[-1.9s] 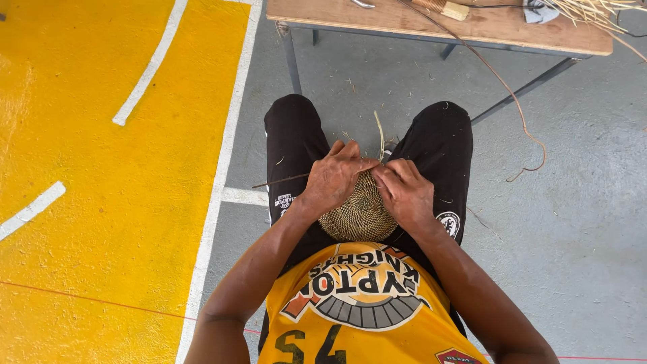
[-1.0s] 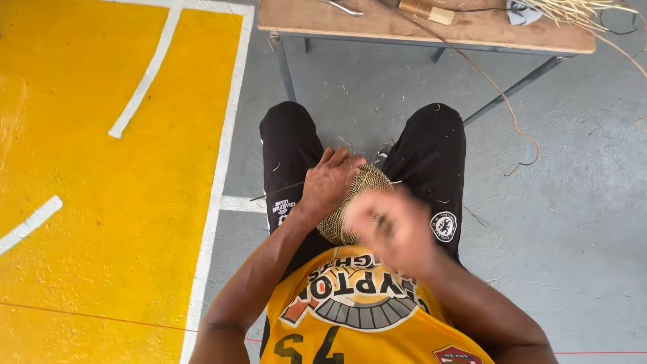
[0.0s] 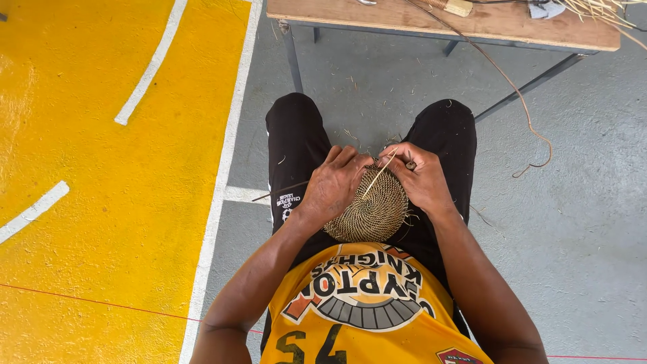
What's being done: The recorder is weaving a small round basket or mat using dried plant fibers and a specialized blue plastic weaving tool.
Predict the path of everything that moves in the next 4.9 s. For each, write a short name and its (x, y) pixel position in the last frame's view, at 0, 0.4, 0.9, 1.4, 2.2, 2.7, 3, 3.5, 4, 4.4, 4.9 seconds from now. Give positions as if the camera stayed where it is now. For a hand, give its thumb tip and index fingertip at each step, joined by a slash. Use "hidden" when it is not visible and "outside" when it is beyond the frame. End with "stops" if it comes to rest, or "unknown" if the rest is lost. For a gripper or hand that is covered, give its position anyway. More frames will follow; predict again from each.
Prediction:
pale weaving fiber strand: (379, 175) (384, 172) (389, 155) (409, 126) (377, 143) (362, 213) (380, 188) (380, 171) (381, 178) (382, 160) (397, 127)
left hand: (364, 172)/(369, 160) (367, 172)/(367, 164) (364, 166)/(363, 165) (374, 170)/(375, 165) (366, 164)/(374, 157) (363, 164)/(372, 158) (363, 171)/(375, 156) (364, 172)/(374, 147) (365, 173)/(374, 149) (368, 170)/(368, 165) (375, 171)/(376, 165)
right hand: (385, 160)/(381, 156) (383, 163)/(379, 162) (391, 166)/(392, 162) (383, 156)/(387, 153) (353, 207)/(354, 205) (325, 297)/(326, 289) (401, 156)/(394, 143) (392, 154)/(388, 150) (385, 164)/(382, 159) (391, 166)/(392, 162) (384, 158)/(387, 155)

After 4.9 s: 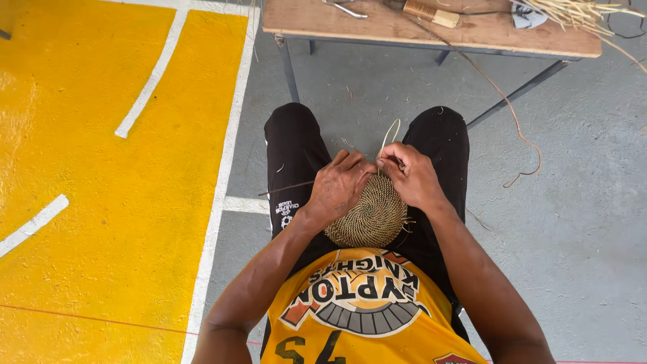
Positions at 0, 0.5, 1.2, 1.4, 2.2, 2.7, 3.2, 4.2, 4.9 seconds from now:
pale weaving fiber strand: (391, 131) (383, 139) (364, 214) (373, 205) (398, 179) (394, 176) (386, 172) (402, 188) (395, 184)
left hand: (371, 175)/(371, 169) (363, 176)/(374, 166) (365, 169)/(373, 164) (363, 174)/(369, 161) (362, 177)/(371, 151) (360, 174)/(369, 155) (365, 172)/(372, 154) (371, 179)/(347, 168) (351, 175)/(346, 163)
right hand: (379, 162)/(383, 159) (370, 182)/(373, 177) (332, 299)/(329, 293) (382, 206)/(379, 208) (384, 159)/(384, 154) (384, 160)/(385, 148) (382, 164)/(386, 143) (393, 182)/(397, 180) (392, 180)/(396, 177)

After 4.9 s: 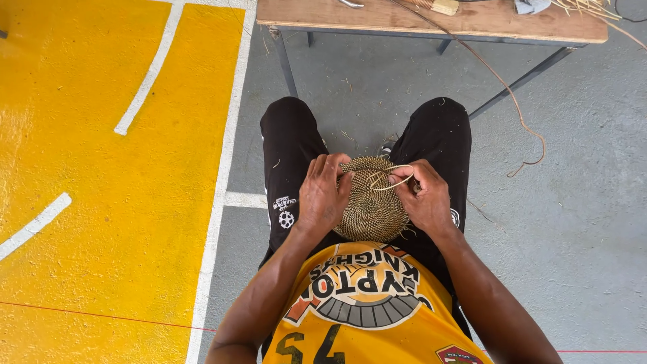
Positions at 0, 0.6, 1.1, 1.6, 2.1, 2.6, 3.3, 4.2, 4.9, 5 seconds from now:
pale weaving fiber strand: (395, 182) (394, 178) (402, 150) (393, 132) (387, 136) (363, 201) (394, 248) (426, 194) (407, 180) (407, 179)
blue plastic weaving tool: hidden hidden hidden hidden hidden (382, 227) hidden (445, 201) hidden hidden
left hand: (350, 173)/(345, 161) (364, 170)/(363, 167) (367, 168)/(367, 165) (364, 170)/(382, 163) (364, 171)/(376, 161) (366, 168)/(378, 163) (367, 170)/(374, 163) (360, 169)/(371, 163) (367, 173)/(368, 158) (365, 173)/(368, 158)
right hand: (392, 177)/(396, 175) (387, 177)/(388, 172) (385, 169)/(387, 165) (382, 159)/(383, 159) (373, 178)/(374, 174) (338, 254)/(330, 254) (404, 159)/(405, 146) (451, 156)/(478, 122) (388, 159)/(386, 154) (387, 158)/(387, 152)

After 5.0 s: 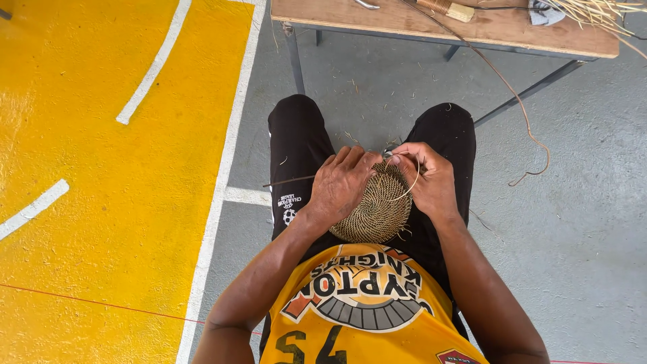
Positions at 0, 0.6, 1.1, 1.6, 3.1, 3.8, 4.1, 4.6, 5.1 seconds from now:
pale weaving fiber strand: (414, 181) (409, 182) (403, 178) (400, 151) (373, 217) (405, 178) (407, 179) (401, 181) (399, 151)
left hand: (373, 173)/(376, 158) (373, 172)/(374, 160) (373, 170)/(373, 165) (372, 172)/(376, 164) (375, 167)/(380, 161) (368, 175)/(378, 145) (368, 173)/(379, 143) (372, 170)/(374, 161) (361, 171)/(373, 163)
right hand: (395, 159)/(395, 152) (392, 163)/(391, 155) (385, 164)/(383, 159) (387, 169)/(388, 169) (367, 259)/(362, 261) (390, 162)/(387, 152) (388, 162)/(387, 154) (383, 167)/(381, 162) (373, 187)/(375, 177)

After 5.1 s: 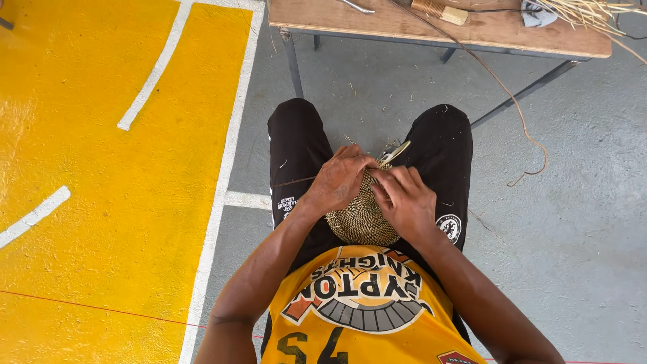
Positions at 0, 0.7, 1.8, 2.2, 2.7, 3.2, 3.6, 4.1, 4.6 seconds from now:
round woven fiber basket: (364, 209) (373, 202) (379, 205) (378, 206) (374, 207) (391, 178) (382, 196) (376, 196) (377, 199)
pale weaving fiber strand: (397, 152) (365, 207) (412, 185) (408, 189) (404, 183) (432, 162) (416, 185) (411, 187) (409, 186)
left hand: (360, 171)/(371, 164) (365, 167)/(359, 166) (373, 175)/(382, 154) (374, 175)/(380, 154) (371, 173)/(376, 158) (391, 137)/(405, 125) (384, 166)/(384, 157) (369, 180)/(348, 179) (372, 176)/(373, 167)
right hand: (371, 187)/(373, 177) (353, 255)/(352, 252) (395, 165)/(394, 158) (389, 172)/(390, 165) (387, 169)/(384, 165) (414, 154)/(416, 149) (401, 177)/(406, 171) (393, 176)/(399, 175) (393, 179)/(399, 175)

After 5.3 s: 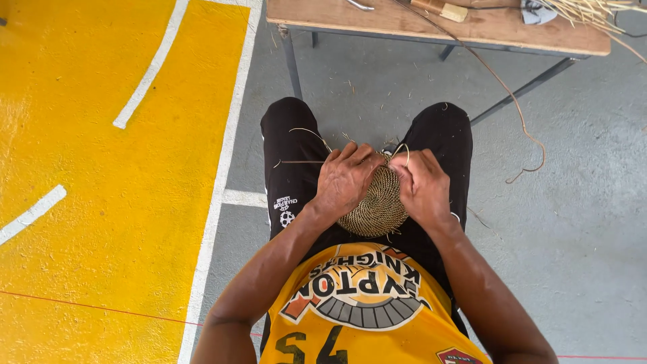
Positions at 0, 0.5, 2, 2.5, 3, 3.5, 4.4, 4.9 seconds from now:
pale weaving fiber strand: (403, 149) (393, 139) (378, 173) (373, 183) (425, 137) (399, 169) (395, 169) (390, 152)
right hand: (394, 163)/(395, 162) (392, 160)/(394, 151) (390, 156)/(387, 150) (389, 170)/(388, 161) (421, 137)/(428, 126) (402, 151)/(400, 144) (393, 164)/(391, 152) (386, 168)/(389, 165)

